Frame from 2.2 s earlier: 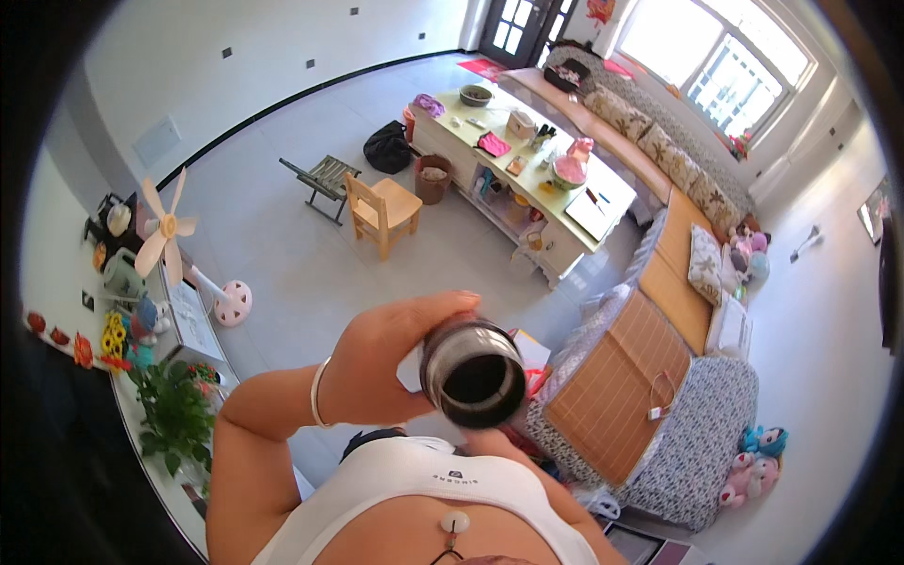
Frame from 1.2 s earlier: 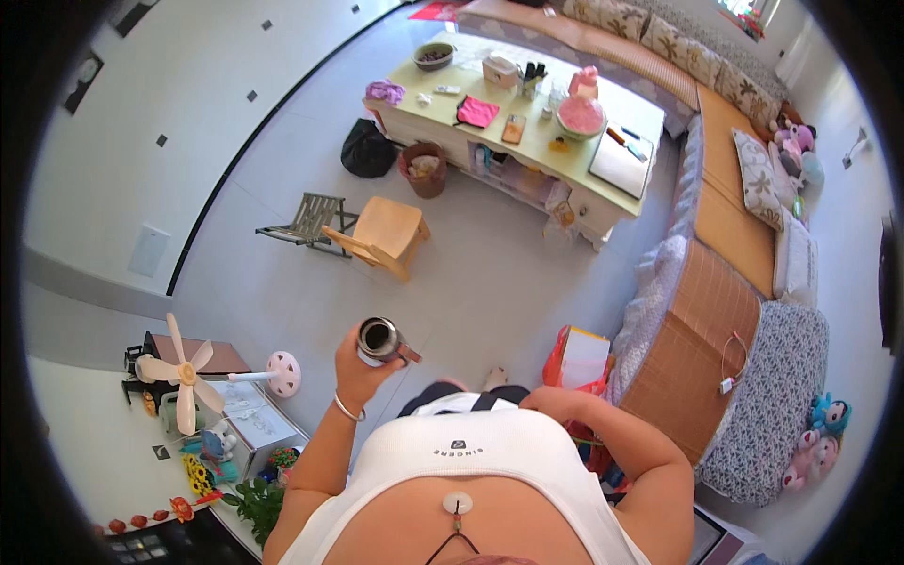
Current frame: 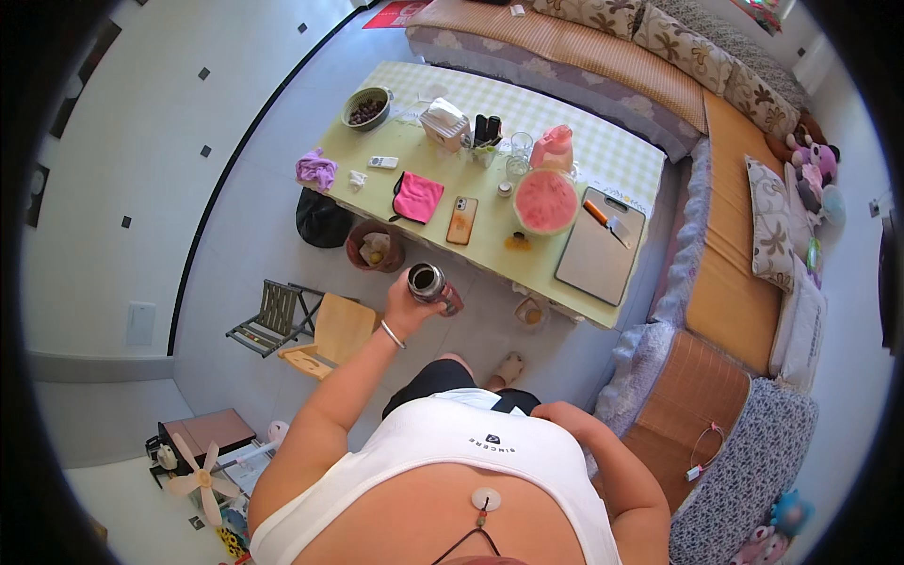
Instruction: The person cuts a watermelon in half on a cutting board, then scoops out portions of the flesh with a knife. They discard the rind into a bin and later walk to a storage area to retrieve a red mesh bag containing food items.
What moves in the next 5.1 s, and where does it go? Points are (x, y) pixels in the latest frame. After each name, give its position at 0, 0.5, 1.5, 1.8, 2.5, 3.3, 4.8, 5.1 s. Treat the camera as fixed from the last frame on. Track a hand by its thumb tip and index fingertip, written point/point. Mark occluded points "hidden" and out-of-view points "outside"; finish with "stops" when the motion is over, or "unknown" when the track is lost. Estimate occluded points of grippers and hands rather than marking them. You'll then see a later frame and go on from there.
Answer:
maroon steel thermos: (432, 288) (463, 176) (473, 166) stops
large watermelon half: (545, 202) (545, 202) (543, 208) (538, 213) (546, 200) (547, 198) (558, 223) (555, 224)
clear plastic wrap: (545, 201) (545, 201) (545, 201) (545, 202) (551, 194) (526, 194) (494, 202) (492, 234)
left hand: (444, 307)/(431, 277) (472, 189)/(458, 172) (496, 206)/(495, 217) (498, 200)/(502, 212) (526, 206)/(520, 200) (489, 189)/(491, 188) (483, 187)/(477, 189) (473, 212)/(469, 213)
right hand: (531, 434)/(534, 426) (569, 363)/(574, 361) (576, 202)/(570, 205) (576, 218)/(573, 218) (579, 214)/(578, 214) (568, 225)/(570, 217) (579, 231)/(591, 214) (579, 233)/(589, 213)

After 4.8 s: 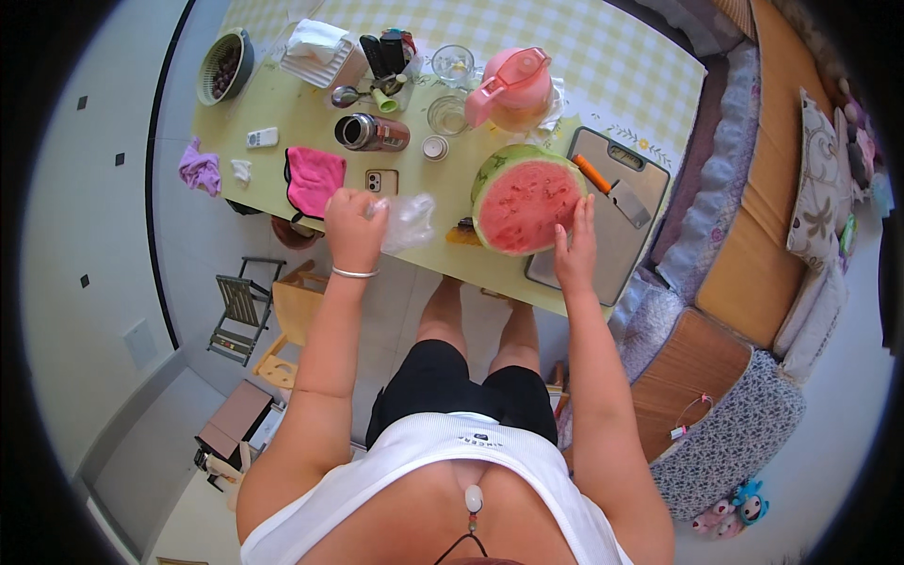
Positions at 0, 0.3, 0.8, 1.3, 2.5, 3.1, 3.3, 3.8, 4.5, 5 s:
large watermelon half: (527, 201) (523, 199) (496, 184) (503, 185) (503, 185) (526, 189) (540, 181) (560, 188) (588, 215) (604, 218)
clear plastic wrap: (405, 222) (425, 230) (396, 252) (388, 175) hidden hidden hidden hidden hidden hidden
orange-handled knife: (612, 191) (612, 191) (612, 191) (612, 191) (615, 228) (610, 231) (621, 232) (632, 240) (644, 264) (646, 296)
left hand: (382, 199)/(374, 201) (389, 203)/(387, 195) (398, 209)/(393, 199) (344, 181)/(345, 179) (401, 260)/(373, 253) (457, 164)/(472, 158) (501, 157)/(491, 127) (556, 178)/(542, 139) (590, 267)/(623, 178) (593, 265)/(619, 175)
right hand: (560, 226)/(583, 198) (560, 230)/(580, 197) (554, 222)/(558, 194) (570, 231)/(568, 218) (605, 226)/(601, 224) (587, 228)/(590, 214) (601, 224)/(599, 210) (622, 230)/(609, 214) (626, 258)/(617, 251) (616, 314)/(630, 302)

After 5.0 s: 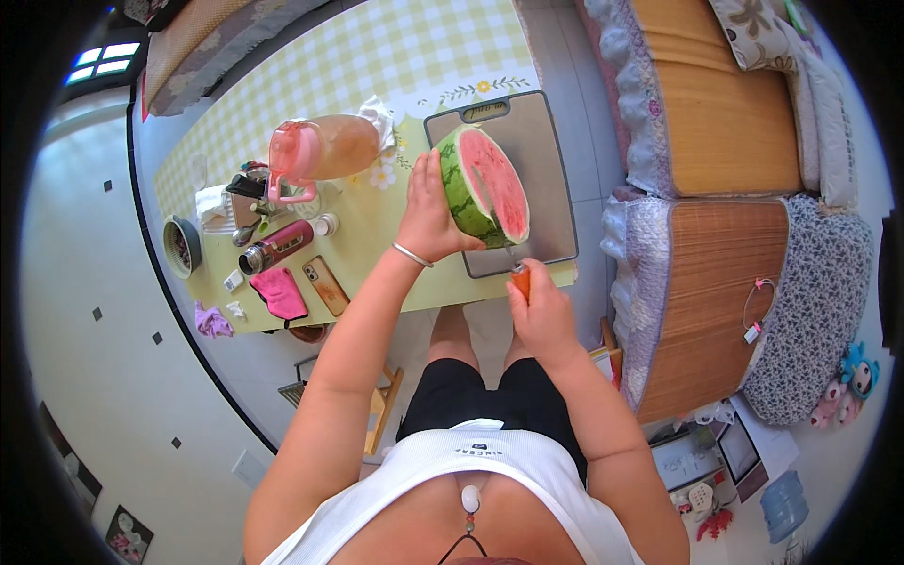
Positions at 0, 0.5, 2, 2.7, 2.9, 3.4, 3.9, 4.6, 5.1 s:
large watermelon half: (482, 188) hidden (484, 173) (487, 179) (485, 179) (480, 174) (472, 171) (462, 163) (461, 148)
orange-handled knife: (511, 254) (489, 247) (475, 226) (490, 233) (495, 236) (507, 231) (521, 230) (523, 202) (502, 197)
right hand: (513, 284)/(526, 261) (495, 279)/(510, 265) (498, 244)/(502, 236) (512, 254)/(519, 249) (512, 257)/(523, 254) (523, 254)/(533, 254) (530, 241)/(539, 244) (527, 211)/(532, 209) (508, 214)/(513, 209)

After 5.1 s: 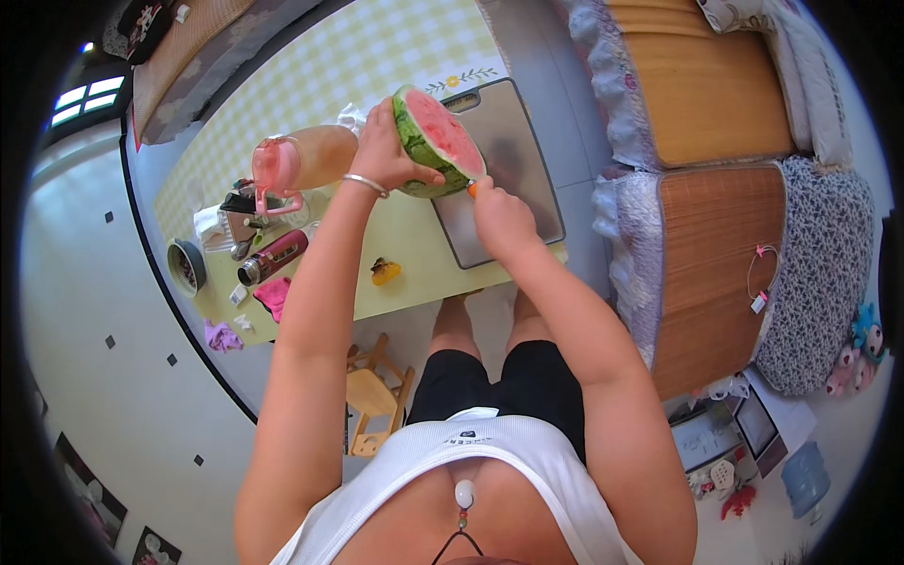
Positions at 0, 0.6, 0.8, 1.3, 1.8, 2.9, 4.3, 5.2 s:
large watermelon half: (434, 144) (442, 142) (435, 136) (433, 134) (428, 132) (421, 155) (403, 135) (401, 131)
orange-handled knife: (472, 186) (460, 187) (477, 201) (491, 183) (494, 168) (492, 199) (475, 138) (476, 139)
round watermelon slice: hidden hidden hidden hidden hidden (444, 145) (419, 108) (420, 106)
left hand: (436, 178)/(392, 97) (441, 173)/(407, 91) (430, 161)/(405, 83) (416, 149)/(403, 82) (404, 145)/(399, 80) (411, 164)/(389, 102) (407, 81)/(366, 69) (406, 76)/(377, 66)
right hand: (484, 202)/(488, 197) (489, 215)/(493, 208) (498, 231)/(505, 227) (493, 206)/(501, 207) (491, 189)/(498, 189) (479, 227)/(488, 220) (471, 166)/(483, 164) (474, 158)/(478, 152)

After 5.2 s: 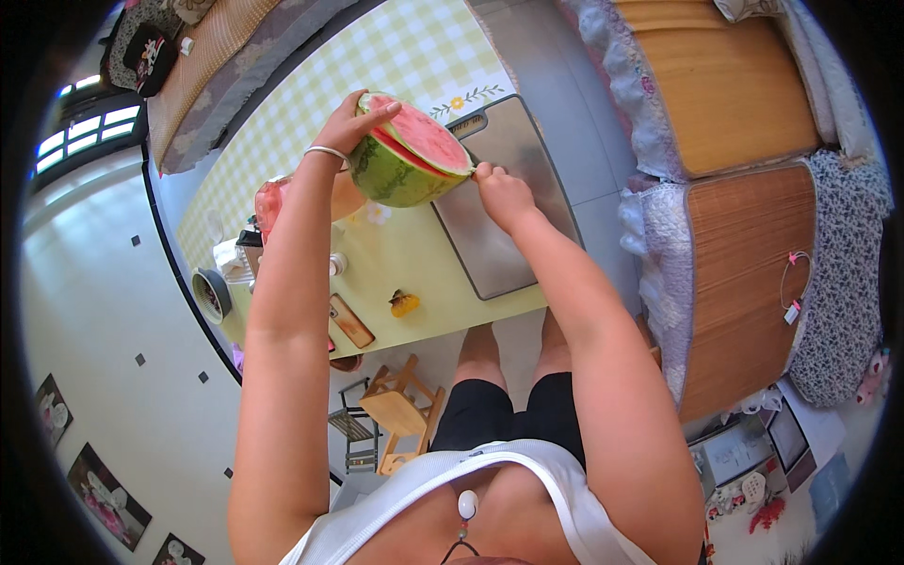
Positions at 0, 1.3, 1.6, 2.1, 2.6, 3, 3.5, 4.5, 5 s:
large watermelon half: (403, 164) (410, 164) (412, 165) (411, 164) (421, 171) (426, 188) (422, 177) (387, 229) (392, 225)
orange-handled knife: (473, 174) (483, 205) (478, 194) (476, 187) (534, 219) (510, 221) stops
round watermelon slice: (420, 136) (437, 139) (438, 141) (438, 138) (442, 142) (443, 150) (503, 131) (494, 163) (511, 205)
left hand: (399, 106)/(372, 95) (424, 84)/(395, 78) (424, 84)/(395, 80) (421, 86)/(391, 79) (433, 94)/(394, 84) (449, 113)/(403, 94) (409, 134)/(364, 109) (350, 251)/(342, 240) (372, 270)/(387, 257)
right hand: (485, 183)/(489, 177) (492, 214)/(501, 212) (487, 203)/(497, 200) (489, 199)/(492, 195) (533, 249)/(546, 235) (461, 183)/(468, 154) (519, 147)/(522, 143) (523, 183)/(526, 168) (528, 226)/(532, 210)

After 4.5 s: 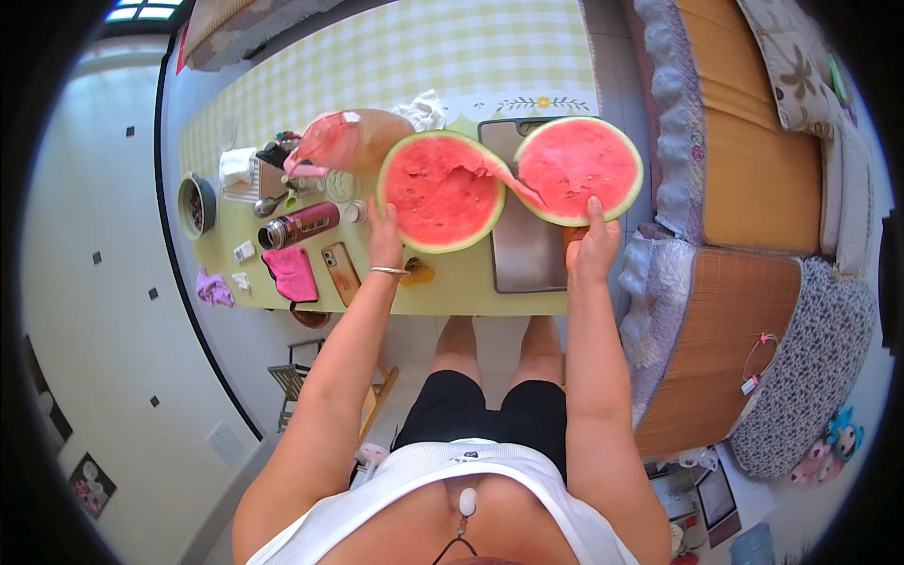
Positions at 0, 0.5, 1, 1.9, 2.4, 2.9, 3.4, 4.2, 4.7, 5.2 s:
orange-handled knife: (569, 237) (569, 237) (569, 237) (569, 237) (569, 237) (569, 237) (569, 237) (594, 265) (638, 266) (569, 282)
round watermelon slice: (578, 171) (571, 213) (558, 224) (559, 225) (562, 225) (562, 225) (562, 225) (550, 225) stops
left hand: (390, 201)/(380, 187) (408, 228)/(421, 220) (518, 224)/(517, 222) (505, 241)/(510, 234) (465, 223)/(486, 234) (447, 226)/(464, 237) (450, 233)/(460, 238) (509, 260)/(503, 253) (513, 251)/(512, 236) (512, 249)/(517, 217)
right hand: (597, 199)/(600, 186) (583, 237)/(586, 225) (564, 258)/(566, 248) (523, 233)/(540, 221) (508, 212)/(516, 199) (507, 228)/(507, 211) (502, 266)/(492, 247) (593, 265)/(598, 243) (648, 306)/(649, 298) (564, 302)/(551, 301)

